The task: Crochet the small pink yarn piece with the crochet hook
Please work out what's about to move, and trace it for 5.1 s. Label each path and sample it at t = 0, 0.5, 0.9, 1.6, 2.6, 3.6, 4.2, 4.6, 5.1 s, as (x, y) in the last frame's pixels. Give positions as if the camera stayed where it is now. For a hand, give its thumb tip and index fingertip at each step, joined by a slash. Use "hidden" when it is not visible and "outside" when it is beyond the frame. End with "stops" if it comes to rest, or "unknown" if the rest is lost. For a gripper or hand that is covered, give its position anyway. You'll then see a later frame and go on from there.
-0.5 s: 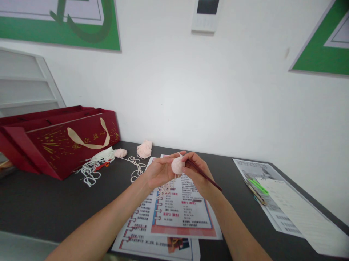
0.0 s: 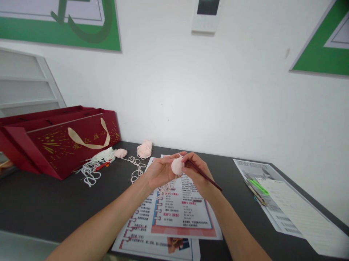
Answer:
small pink crochet piece: (178, 166) (177, 166) (178, 166) (181, 160) (181, 159) (150, 150) (141, 155) (149, 158) (149, 159)
crochet hook with dark red handle: (203, 173) (202, 175) (202, 174) (204, 173) (207, 169) (173, 144) (160, 147) (169, 154) (168, 155)
pink-bordered pattern sheet: (185, 203) (185, 203) (185, 203) (185, 203) (185, 203) (185, 203) (172, 198) (181, 199) (180, 196)
white pattern sheet with photo: (143, 221) (143, 221) (143, 221) (143, 221) (143, 221) (143, 221) (133, 220) (142, 217) (143, 214)
left hand: (177, 160)/(181, 154) (178, 159)/(182, 155) (178, 157)/(183, 156) (184, 164)/(185, 153) (184, 165)/(182, 147) (152, 138)/(147, 145) (141, 144)/(140, 149) (150, 148)/(149, 153) (150, 150)/(148, 154)
right hand: (182, 168)/(184, 163) (180, 168)/(183, 163) (181, 166)/(183, 163) (183, 161)/(187, 161) (187, 163)/(189, 160) (168, 172)/(165, 159) (158, 199)/(163, 181) (169, 198)/(172, 182) (164, 195)/(166, 181)

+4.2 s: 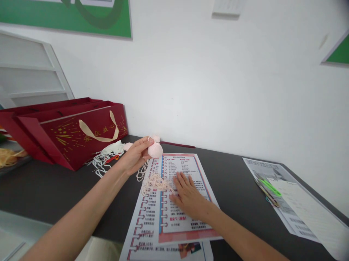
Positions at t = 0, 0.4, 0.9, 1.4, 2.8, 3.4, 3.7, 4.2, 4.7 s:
small pink crochet piece: (155, 151) (163, 154) (163, 155) (166, 159) (194, 171) (188, 170) (187, 170) (185, 168) (190, 173)
crochet hook with dark red handle: (174, 144) (183, 150) (182, 151) (185, 156) (222, 169) (230, 179) (231, 187) (222, 187) (214, 199)
pink-bordered pattern sheet: (185, 195) (194, 196) (195, 194) (199, 197) stops
white pattern sheet with photo: (149, 216) (158, 212) stops
left hand: (156, 140)/(154, 145) (164, 144)/(163, 149) (163, 145)/(161, 150) (167, 149)/(164, 154) (198, 170)/(193, 145) (195, 168)/(188, 145) (193, 167)/(188, 146) (189, 167)/(191, 167) (196, 171)/(187, 148)
right hand: (170, 195)/(173, 177) (180, 194)/(182, 178) (175, 191)/(176, 177) (174, 192)/(175, 177) (208, 164)/(209, 168) (205, 170)/(208, 177) (205, 173)/(208, 179) (201, 174)/(202, 181) (198, 181)/(196, 184)

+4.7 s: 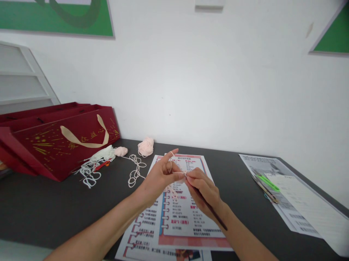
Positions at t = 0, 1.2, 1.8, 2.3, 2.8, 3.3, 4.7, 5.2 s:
small pink crochet piece: (181, 176) (175, 172) (174, 174) (178, 176) (179, 177) (178, 176) (178, 175) (180, 177)
crochet hook with dark red handle: (206, 203) (215, 184) (206, 205) (206, 174) (210, 175) (215, 176) (215, 176) (210, 175)
left hand: (186, 173)/(178, 149) (180, 170)/(180, 148) (177, 170)/(179, 150) (182, 173)/(181, 151) (181, 172)/(181, 152) (181, 173)/(181, 152) (183, 173)/(179, 150) (185, 176)/(182, 152)
right hand: (189, 184)/(186, 188) (194, 175)/(197, 182) (188, 188)/(188, 199) (194, 169)/(200, 177) stops

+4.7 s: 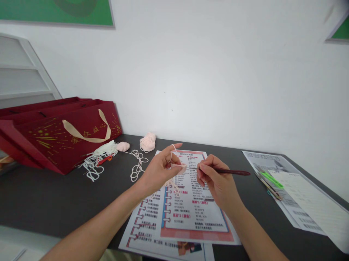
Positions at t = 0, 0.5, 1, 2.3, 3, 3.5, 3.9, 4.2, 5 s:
small pink crochet piece: (181, 170) (183, 172) (183, 172) (176, 177) (175, 181) (174, 184) (176, 184) (174, 185) (177, 184)
crochet hook with dark red handle: (219, 171) (214, 170) (211, 172) (216, 172) (219, 176) stops
left hand: (186, 167)/(182, 145) (188, 171)/(186, 147) (188, 169)/(181, 144) (178, 174)/(185, 153) (176, 178)/(186, 158) (176, 179)/(187, 161) (176, 181)/(188, 163) (175, 181)/(188, 164) (178, 182)/(189, 162)
right hand: (199, 164)/(205, 171) (197, 165)/(203, 171) (195, 166)/(199, 173) (197, 170)/(200, 171) (198, 177)/(202, 177) (197, 179)/(201, 179) (198, 179)/(201, 178) (199, 182)/(202, 180) (197, 177)/(201, 177)

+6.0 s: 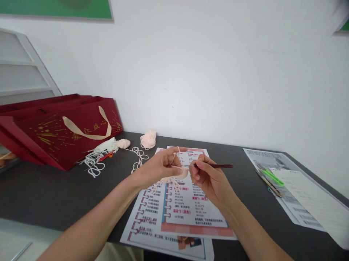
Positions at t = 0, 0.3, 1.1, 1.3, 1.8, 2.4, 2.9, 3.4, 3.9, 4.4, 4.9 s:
small pink crochet piece: (182, 173) (179, 170) (177, 167) (179, 167) (181, 170) (176, 165) (175, 165) (182, 172) (179, 171) (177, 179) (180, 175)
crochet hook with dark red handle: (209, 166) (220, 170) (213, 191) (202, 200) (194, 199) (203, 195) (213, 187) (205, 194) (213, 169) (220, 170) (213, 166)
left hand: (186, 171)/(190, 150) (186, 168)/(186, 146) (183, 163)/(184, 146) (185, 163)/(185, 149) (189, 166)/(187, 152) (181, 160)/(181, 146) (180, 161)/(184, 152) (190, 168)/(190, 152) (182, 166)/(187, 153) (180, 175)/(190, 162) (184, 173)/(191, 160)
right hand: (196, 161)/(201, 168) (199, 164)/(203, 170) (193, 175)/(193, 178) (188, 181)/(184, 183) (187, 177)/(182, 179) (188, 178)/(188, 183) (193, 175)/(196, 181) (188, 174)/(187, 178) (195, 164)/(197, 167) (200, 173)/(203, 173) (199, 165)/(204, 169)

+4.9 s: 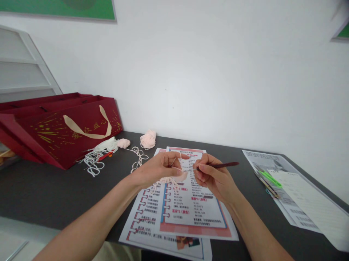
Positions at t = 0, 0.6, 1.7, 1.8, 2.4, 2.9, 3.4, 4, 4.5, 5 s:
small pink crochet piece: (181, 175) (179, 169) (181, 167) (178, 165) (178, 168) (175, 166) (182, 172) (178, 171) (176, 179) (181, 174)
crochet hook with dark red handle: (213, 167) (219, 180) (209, 187) (212, 177) (216, 181) (212, 191) (210, 178) (215, 169) (220, 172) (215, 167)
left hand: (184, 173)/(191, 161) (184, 165)/(186, 154) (187, 163)/(185, 150) (185, 162)/(183, 148) (182, 165)/(186, 157) (182, 163)/(184, 159) (189, 169)/(190, 152) (180, 167)/(186, 153) (179, 174)/(189, 162) (184, 172)/(190, 157)
right hand: (199, 165)/(204, 170) (196, 171)/(199, 176) (191, 172)/(190, 175) (194, 167)/(195, 173) (196, 171)/(200, 178) (193, 174)/(197, 182) (191, 169)/(192, 174) (197, 165)/(199, 166) (200, 173)/(203, 173) (201, 164)/(206, 169)

